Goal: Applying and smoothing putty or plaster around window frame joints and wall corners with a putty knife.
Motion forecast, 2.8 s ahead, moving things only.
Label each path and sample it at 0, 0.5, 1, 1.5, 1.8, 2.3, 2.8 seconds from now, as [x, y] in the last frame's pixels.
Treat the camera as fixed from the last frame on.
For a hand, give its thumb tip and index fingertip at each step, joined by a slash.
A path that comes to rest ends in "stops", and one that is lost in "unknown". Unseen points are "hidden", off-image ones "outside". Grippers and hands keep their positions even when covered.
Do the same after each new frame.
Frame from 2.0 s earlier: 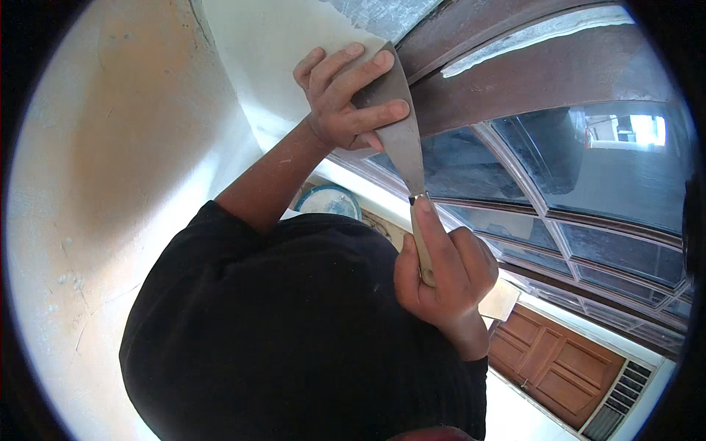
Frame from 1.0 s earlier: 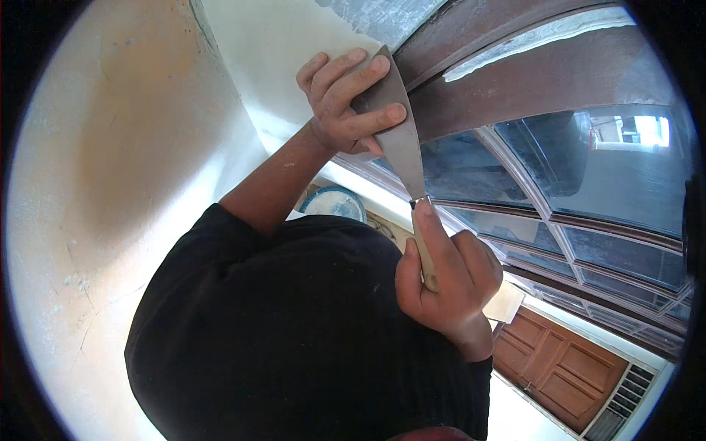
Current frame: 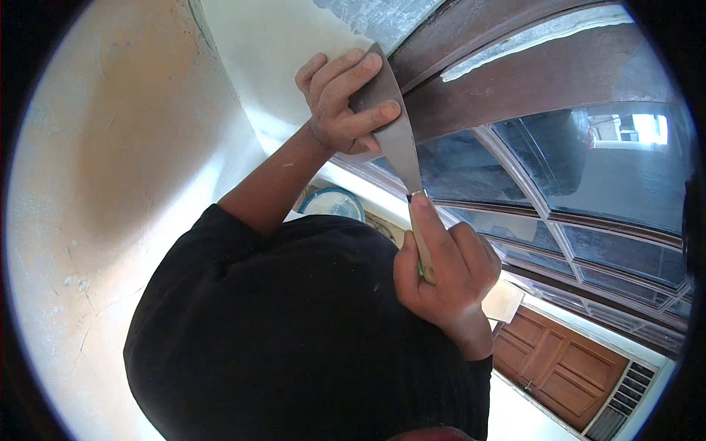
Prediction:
left hand: [379, 157]/[404, 115] [376, 159]/[401, 115] [376, 156]/[398, 110] [374, 153]/[396, 107] [370, 154]/[392, 108] [372, 154]/[392, 107] [373, 150]/[386, 105]

